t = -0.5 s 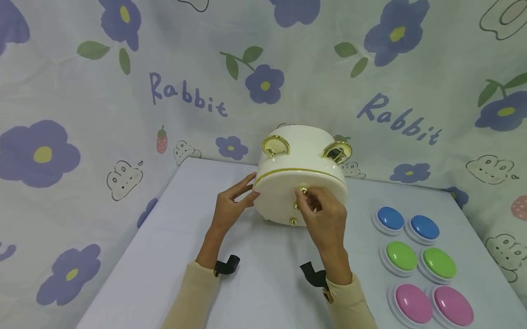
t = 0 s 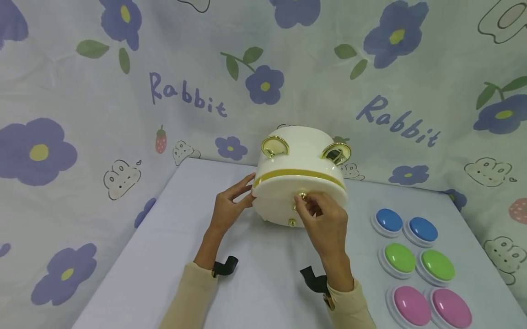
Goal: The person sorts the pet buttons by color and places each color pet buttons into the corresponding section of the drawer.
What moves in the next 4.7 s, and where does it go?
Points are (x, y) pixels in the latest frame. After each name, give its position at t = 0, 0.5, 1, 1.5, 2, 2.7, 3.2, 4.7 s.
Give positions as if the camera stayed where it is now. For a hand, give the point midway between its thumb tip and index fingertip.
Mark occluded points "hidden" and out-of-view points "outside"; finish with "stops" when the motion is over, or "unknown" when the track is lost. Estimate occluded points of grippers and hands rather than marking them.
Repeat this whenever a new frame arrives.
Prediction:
cream arched drawer with gold knob: (300, 189) (301, 192) (301, 194) (301, 195) (300, 197) (301, 198) (301, 199) (300, 203)
right hand: (293, 202) (292, 206) (293, 210) (292, 214) (293, 217) (293, 220) (293, 224) (294, 234)

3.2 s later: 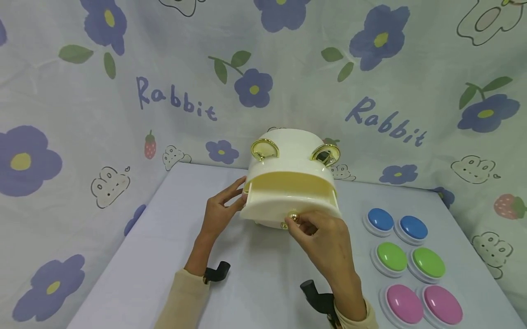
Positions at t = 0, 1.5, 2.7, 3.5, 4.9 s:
cream arched drawer with gold knob: (291, 201) (291, 205) (291, 209) (294, 219) (294, 219)
pink pet button with white base: (403, 304) (403, 304) (403, 304) (403, 304) (408, 279)
right hand: (284, 226) (285, 236) (286, 253) (364, 265) (399, 280)

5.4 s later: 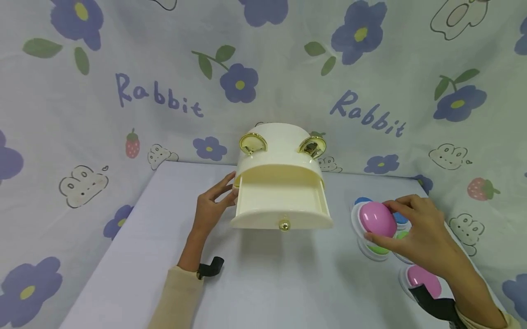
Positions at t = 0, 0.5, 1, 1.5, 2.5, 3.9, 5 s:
pink pet button with white base: (375, 220) (347, 193) (308, 182) (279, 183) (263, 200) stops
right hand: (368, 226) (339, 198) (300, 185) (271, 187) (281, 190) (392, 260) (419, 284)

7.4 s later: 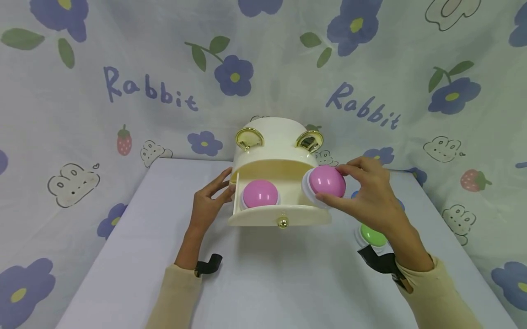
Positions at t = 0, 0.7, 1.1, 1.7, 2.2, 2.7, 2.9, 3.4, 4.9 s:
cream arched drawer with gold knob: (280, 201) (280, 201) (280, 201) (280, 201) (280, 199) (279, 196) (279, 194) (277, 189) (277, 176)
pink pet button with white base: (324, 184) (301, 184) (297, 191) (296, 178) (296, 178) (296, 178) (296, 178) (296, 178) hidden
right hand: (320, 188) (298, 185) (306, 181) (281, 231) (272, 230) (269, 223) (270, 220) (268, 213) (269, 190)

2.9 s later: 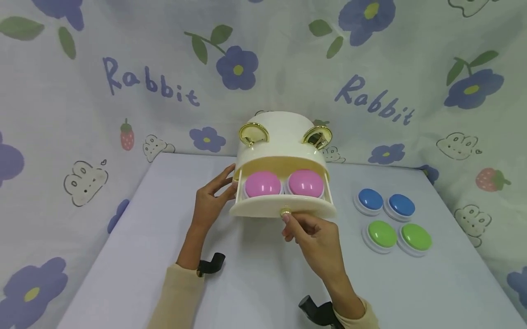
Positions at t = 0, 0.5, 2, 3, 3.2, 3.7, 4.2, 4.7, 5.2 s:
cream arched drawer with gold knob: (284, 195) (282, 189) (282, 175) stops
right hand: (274, 222) (273, 214) (274, 190) (274, 184) (274, 185) (270, 203) (269, 202) (269, 206) (269, 209)

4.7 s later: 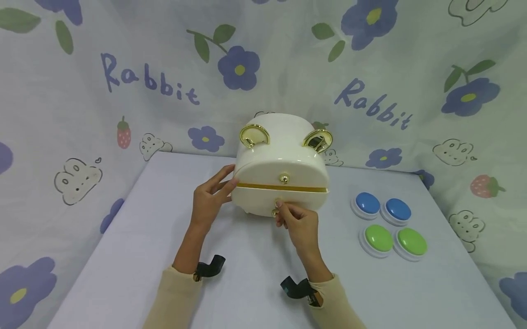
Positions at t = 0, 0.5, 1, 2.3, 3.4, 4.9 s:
cream rectangular drawer with gold knob: (279, 199) (280, 201) (279, 203) (280, 207) (282, 212) (282, 213)
right hand: (268, 208) (268, 211) (266, 219) (267, 234) (270, 242) (340, 232)

